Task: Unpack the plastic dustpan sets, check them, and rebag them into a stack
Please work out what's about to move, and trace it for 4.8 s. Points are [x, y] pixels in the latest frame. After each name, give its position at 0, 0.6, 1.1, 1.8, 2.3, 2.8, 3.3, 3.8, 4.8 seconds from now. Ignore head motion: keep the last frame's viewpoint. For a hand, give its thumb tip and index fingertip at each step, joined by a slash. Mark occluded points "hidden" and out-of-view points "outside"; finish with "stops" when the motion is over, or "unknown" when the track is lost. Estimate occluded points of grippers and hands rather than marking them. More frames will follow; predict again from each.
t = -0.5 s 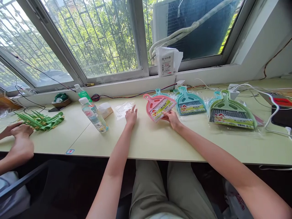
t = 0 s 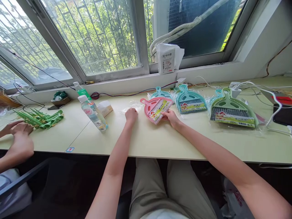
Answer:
pink dustpan and brush set: [157, 109] [156, 111] [154, 111] [158, 105] [159, 101] [167, 98] [163, 99] [161, 99] [159, 101]
clear plastic bag: [128, 108] [130, 105] [135, 98] [146, 92] [153, 93] [166, 96] [163, 98] [161, 99] [159, 101]
left hand: [137, 112]/[137, 112] [132, 106]/[133, 108] [137, 104]/[139, 105] [145, 104]/[147, 105] [140, 99]/[138, 98] [157, 104]/[161, 104] [160, 109]/[159, 104] [154, 108]/[153, 104] [156, 110]/[151, 103]
right hand: [161, 113]/[160, 111] [161, 114]/[160, 112] [159, 113]/[158, 111] [160, 110]/[161, 109] [162, 108]/[163, 107] [166, 105]/[168, 105] [165, 106]/[166, 105] [165, 107]/[165, 106] [163, 107]/[163, 107]

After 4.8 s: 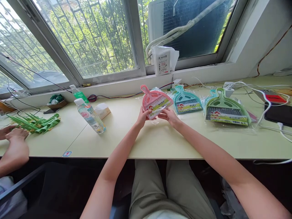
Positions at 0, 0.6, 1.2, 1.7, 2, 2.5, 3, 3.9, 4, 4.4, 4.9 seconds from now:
pink dustpan and brush set: [156, 102] [152, 107] [155, 106] [155, 103] [152, 103] [150, 92] [141, 101] stops
clear plastic bag: [156, 102] [151, 107] [154, 107] [155, 103] [151, 103] [142, 93] [133, 101] stops
teal dustpan: [186, 101] [186, 101] [186, 101] [186, 101] [186, 101] [186, 101] [186, 101] [183, 99] [181, 97] [157, 103] [152, 105]
teal hand brush: [187, 103] [187, 103] [187, 103] [187, 103] [187, 103] [187, 103] [187, 103] [184, 101] [181, 99] [158, 105] [153, 107]
colorful paper label: [189, 107] [189, 107] [189, 107] [189, 107] [189, 107] [189, 107] [189, 107] [186, 106] [183, 104] [160, 112] [155, 114]
clear plastic bag: [187, 102] [187, 102] [187, 102] [187, 102] [187, 102] [187, 102] [187, 102] [183, 99] [181, 97] [158, 103] [153, 105]
left hand: [153, 111]/[148, 105] [146, 110]/[146, 109] [151, 116]/[152, 114] [152, 113]/[152, 111] [147, 108]/[147, 110] [133, 105]/[131, 102] [138, 108]/[138, 106] [144, 114]/[146, 112] [144, 114]/[145, 110] [146, 105]/[151, 102] [146, 106]/[142, 102]
right hand: [160, 108]/[160, 108] [164, 106]/[164, 107] [164, 107]/[166, 101] [166, 106]/[170, 103] [163, 107]/[167, 103] [167, 97]/[169, 95] [160, 98]/[160, 96] [190, 93]/[192, 92] [187, 89]/[188, 87] [167, 92]/[169, 93] [165, 103]/[164, 107]

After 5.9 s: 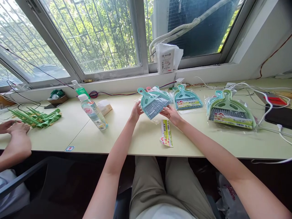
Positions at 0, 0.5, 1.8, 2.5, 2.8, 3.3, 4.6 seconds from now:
teal dustpan: [153, 102] [161, 101] [144, 98] [146, 119] [144, 111] [161, 119] [147, 103]
teal hand brush: [154, 105] [162, 104] [177, 107] [175, 119] [169, 115] [162, 120] [148, 104]
colorful paper label: [166, 133] [166, 133] [166, 133] [166, 133] [166, 133] [166, 133] [160, 139]
clear plastic bag: [154, 99] [116, 102] [119, 105] stops
left hand: [142, 102]/[143, 101] [119, 108]/[116, 106] [131, 96]/[135, 100] [141, 111]/[140, 111] [138, 102]/[138, 102] [160, 111]/[161, 107] [142, 103]/[141, 102]
right hand: [163, 106]/[162, 105] [169, 106]/[171, 103] [178, 96]/[172, 103] [174, 110]/[176, 112] [172, 102]/[172, 103] [161, 108]/[162, 104] [164, 132]/[162, 130]

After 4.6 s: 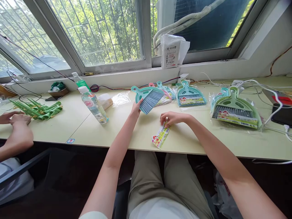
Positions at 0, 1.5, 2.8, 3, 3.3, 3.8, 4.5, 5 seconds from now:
teal dustpan: [149, 98] [158, 99] [153, 107] [153, 108] [157, 105] [156, 106] [163, 95] [164, 97]
teal hand brush: [150, 99] [159, 100] [154, 108] [154, 108] [158, 106] [156, 107] [164, 97] [165, 98]
colorful paper label: [161, 135] [162, 104] [158, 110] [158, 110] [161, 108] [158, 109] [168, 101] [170, 100]
clear plastic bag: [121, 98] [121, 98] [120, 109] [125, 106] [134, 96] [147, 90] [161, 91] [164, 91]
left hand: [143, 98]/[142, 97] [153, 101]/[153, 99] [128, 108]/[129, 106] [130, 104]/[133, 102] [132, 99]/[136, 96] [148, 102]/[152, 100] [155, 100]/[159, 102] [157, 102]/[152, 93]
right hand: [165, 128]/[163, 126] [162, 104]/[163, 103] [159, 109]/[160, 107] [159, 110]/[160, 108] [162, 107]/[163, 105] [159, 108]/[159, 106] [167, 102]/[168, 101] [166, 102]/[167, 102]

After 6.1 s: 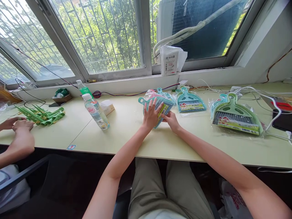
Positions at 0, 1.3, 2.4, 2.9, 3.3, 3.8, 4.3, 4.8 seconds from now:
teal dustpan: [158, 108] [166, 101] [165, 102] [163, 102] [164, 102] [153, 102] [158, 104] [162, 104]
teal hand brush: [159, 108] [167, 102] [166, 103] [164, 103] [165, 103] [154, 104] [159, 105] [162, 105]
colorful paper label: [162, 111] [172, 106] [168, 108] [166, 108] [168, 108] [155, 105] [159, 107] [164, 110]
clear plastic bag: [157, 103] [164, 100] [165, 102] [163, 102] [164, 102] [155, 105] [158, 107] [162, 105]
left hand: [159, 112]/[164, 103] [160, 115]/[169, 107] [160, 110]/[160, 106] [160, 112]/[157, 106] [162, 113]/[158, 107] [149, 109]/[145, 104] [150, 111]/[151, 107] [156, 115]/[156, 111]
right hand: [160, 113]/[162, 112] [167, 108]/[169, 108] [168, 109]/[170, 108] [164, 110]/[167, 108] [165, 110]/[168, 108] [170, 107]/[168, 104] [172, 105]/[171, 106] [175, 103]/[173, 103]

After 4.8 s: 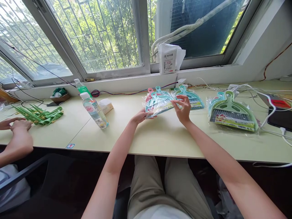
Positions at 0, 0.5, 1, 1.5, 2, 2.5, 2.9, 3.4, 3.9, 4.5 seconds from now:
teal dustpan: [160, 102] [161, 102] [158, 101] [165, 84] [153, 102] [153, 102] [153, 102] hidden hidden hidden
teal hand brush: [160, 103] [161, 103] [159, 103] [165, 86] [153, 103] [153, 103] [153, 103] hidden hidden hidden
colorful paper label: [162, 108] [161, 109] [159, 108] [165, 91] [155, 107] [155, 107] [155, 107] hidden hidden hidden
clear plastic bag: [160, 103] [160, 102] [158, 101] [166, 84] [153, 101] [153, 101] [153, 101] hidden hidden hidden
bagged teal dustpan and brush set: [191, 99] [191, 99] [191, 99] [191, 99] [191, 99] [186, 99] [177, 93] [154, 106] [152, 102] [155, 103]
colorful paper label: [195, 104] [195, 104] [195, 104] [195, 104] [195, 104] [188, 106] [178, 100] [159, 114] [162, 109] [185, 113]
left hand: [154, 113]/[155, 109] [153, 109]/[153, 102] [152, 108]/[149, 103] [133, 101]/[134, 101] [135, 103]/[138, 104] [139, 105]/[141, 106] [142, 103]/[141, 102] [149, 104]/[149, 102] [144, 103]/[144, 101] [145, 103]/[148, 102]
right hand: [173, 101]/[171, 101] [172, 105]/[173, 100] [168, 105]/[172, 99] [170, 91]/[173, 88] [166, 97]/[166, 91] [193, 97]/[197, 97] [193, 89]/[191, 87] [170, 102]/[170, 103] [164, 106]/[166, 110] [165, 104]/[165, 109]

